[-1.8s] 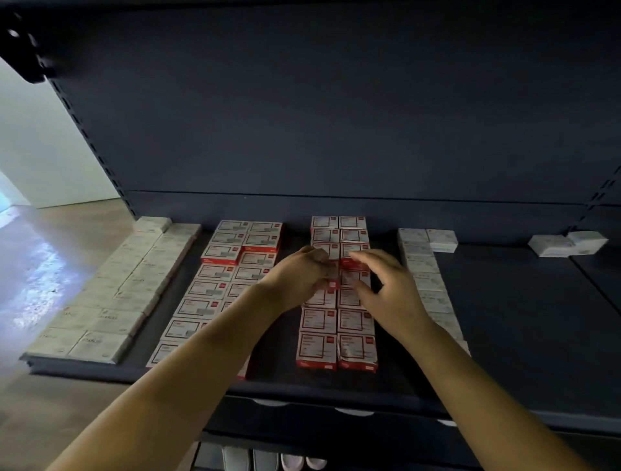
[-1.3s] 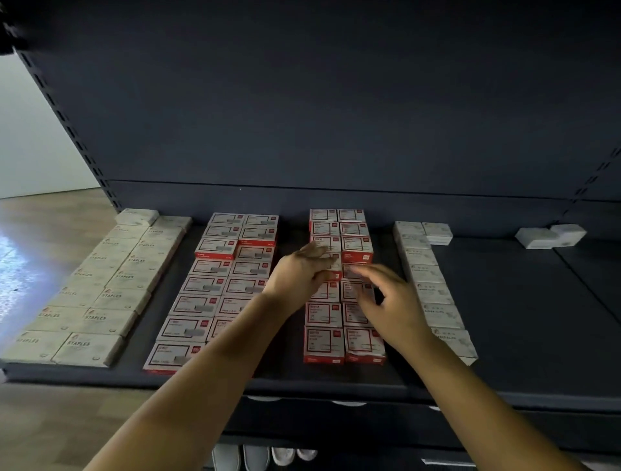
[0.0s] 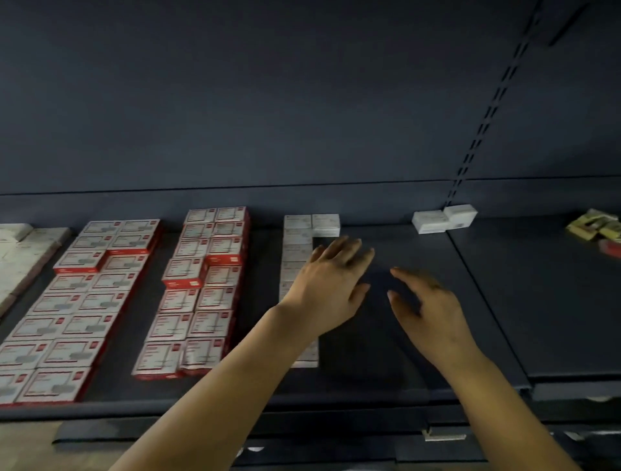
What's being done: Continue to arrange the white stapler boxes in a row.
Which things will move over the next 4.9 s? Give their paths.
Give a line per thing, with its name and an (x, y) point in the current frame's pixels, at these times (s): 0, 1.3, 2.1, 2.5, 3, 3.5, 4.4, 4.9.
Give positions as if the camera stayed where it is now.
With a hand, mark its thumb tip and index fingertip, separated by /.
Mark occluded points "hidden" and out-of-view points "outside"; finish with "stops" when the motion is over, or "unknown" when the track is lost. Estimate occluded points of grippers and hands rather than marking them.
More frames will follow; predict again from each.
white paper clip box: (460, 216) (454, 218) (468, 254) (488, 277) (464, 291) (452, 274) (466, 278) (398, 294)
left hand: (369, 278)/(373, 237) (412, 277)/(404, 245) (442, 268)/(433, 243) (468, 278)/(474, 272) (458, 272)/(449, 266) (451, 276)/(434, 263) (450, 286)/(432, 262) (381, 281)/(374, 253)
right hand: (389, 297)/(389, 270) (465, 223)/(453, 210) (470, 245)/(466, 232) (497, 249)/(481, 248) (485, 280)/(457, 276) (461, 282)/(428, 276) (507, 289)/(449, 245) (451, 290)/(417, 264)

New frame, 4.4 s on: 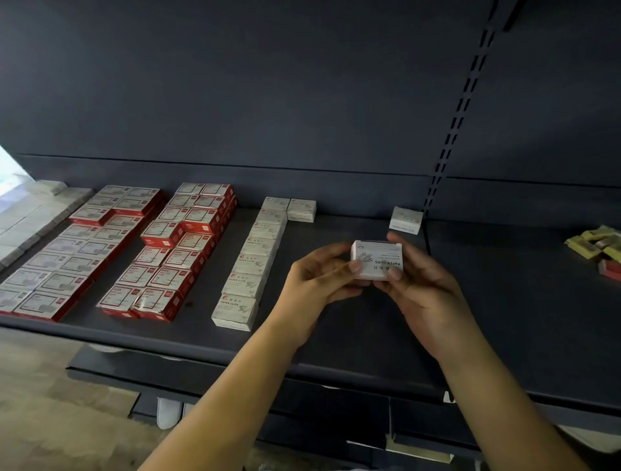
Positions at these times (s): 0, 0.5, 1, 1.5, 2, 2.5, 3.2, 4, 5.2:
white paper clip box: (376, 260) (318, 270) (258, 262) (295, 268) (297, 236) (298, 223) stops
left hand: (360, 266)/(361, 245) (307, 257)/(305, 229) (273, 235)/(278, 218) (246, 236)/(252, 226) (257, 225)/(258, 204) (258, 224)/(270, 215) (277, 227)/(278, 221) (384, 246)/(385, 221) (371, 274)/(371, 251)
right hand: (393, 269)/(382, 232) (348, 266)/(345, 245) (263, 279)/(269, 220) (297, 281)/(303, 255) (296, 240)/(307, 225) (300, 226)/(308, 214) (298, 232)/(304, 211) (409, 236)/(424, 211) (406, 238)/(418, 216)

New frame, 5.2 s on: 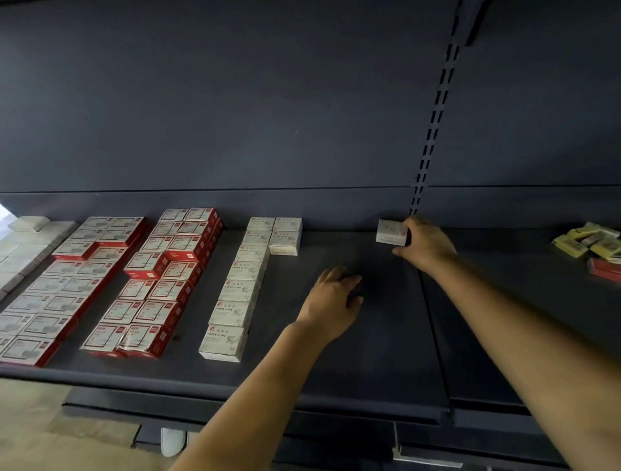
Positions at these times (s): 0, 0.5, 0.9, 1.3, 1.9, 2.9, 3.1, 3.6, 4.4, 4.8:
white paper clip box: (392, 232) (394, 234) (393, 232) (394, 236) (373, 267) (369, 264) (363, 265) (320, 265) (280, 258) (281, 259)
left hand: (359, 291)/(358, 266) (353, 304)/(354, 280) (347, 309)/(348, 284) (347, 301)/(348, 276) (366, 291)/(362, 275) (349, 266)/(351, 255) (341, 265)/(346, 255) (299, 261)/(307, 257) (244, 263)/(245, 250) (245, 267)/(244, 251)
right hand: (394, 249)/(404, 226) (393, 246)/(410, 234) (370, 240)/(412, 229) (390, 251)/(413, 235) (382, 286)/(381, 241) (386, 270)/(383, 255) (382, 273)/(377, 257) (320, 292)/(319, 245) (285, 264)/(291, 241) (286, 267)/(289, 252)

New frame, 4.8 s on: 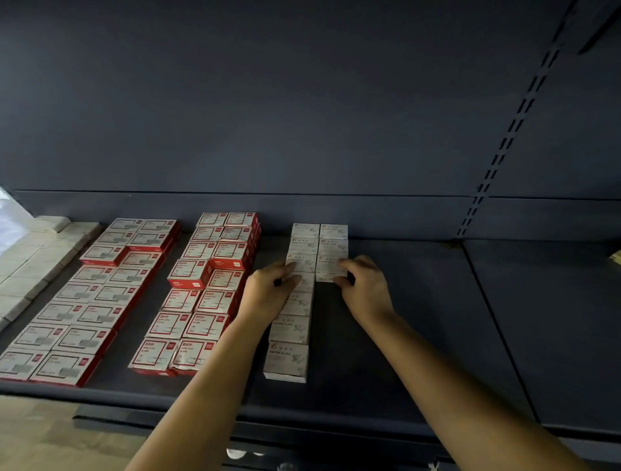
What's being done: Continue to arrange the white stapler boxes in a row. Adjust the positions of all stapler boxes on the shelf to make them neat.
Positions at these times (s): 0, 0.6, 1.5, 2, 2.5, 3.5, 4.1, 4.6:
left hand: (295, 277)/(292, 259) (318, 302)/(312, 273) (96, 340)/(112, 305) (27, 295)/(53, 275) outside (20, 232)/(38, 218) (16, 238)/(33, 236) (16, 242)/(15, 228)
right hand: (337, 278)/(338, 261) (336, 302)/(338, 261) (123, 348)/(137, 297) (54, 308)/(67, 270) outside/(16, 229) (53, 240)/(84, 225) (44, 238)/(68, 228) (38, 242)/(68, 225)

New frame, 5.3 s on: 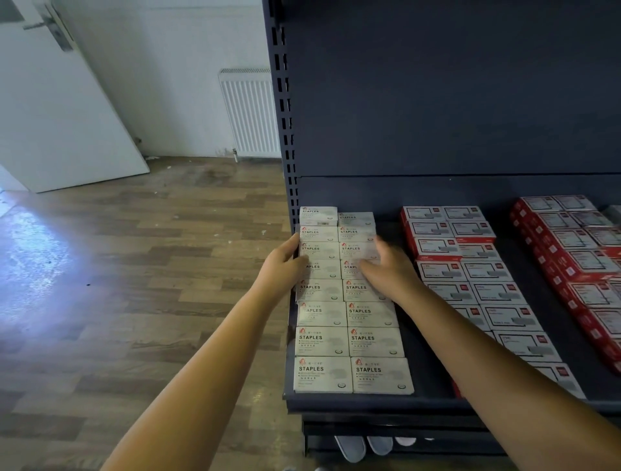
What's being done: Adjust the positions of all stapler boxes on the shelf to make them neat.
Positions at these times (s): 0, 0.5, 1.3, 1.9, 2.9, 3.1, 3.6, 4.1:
left hand: (306, 260)/(320, 234) (313, 273)/(325, 254) (321, 345)/(318, 304) (359, 403)/(321, 322) (344, 408)/(301, 287) (344, 404)/(301, 289) (335, 390)/(335, 343) (345, 403)/(345, 376)
right hand: (354, 259)/(359, 241) (361, 273)/(378, 245) (363, 358)/(374, 310) (362, 389)/(373, 328) (360, 393)/(389, 297) (360, 391)/(390, 297) (357, 404)/(349, 362) (365, 387)/(345, 366)

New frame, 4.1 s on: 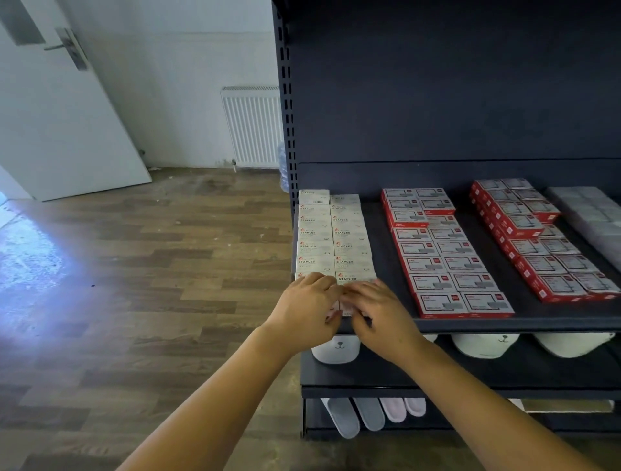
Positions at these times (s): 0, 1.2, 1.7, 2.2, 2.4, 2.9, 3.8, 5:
left hand: (336, 314)/(336, 304) (409, 219)/(395, 209) (408, 207)/(390, 192) (416, 214)/(401, 197) (406, 228)/(402, 217) (401, 237)/(383, 219) (446, 312)/(414, 269) (435, 305)/(429, 282)
right hand: (351, 306)/(337, 297) (445, 231)/(444, 214) (433, 217)/(431, 197) (432, 222)/(433, 198) (443, 232)/(439, 217) (457, 239)/(448, 214) (479, 312)/(476, 281) (473, 309)/(458, 285)

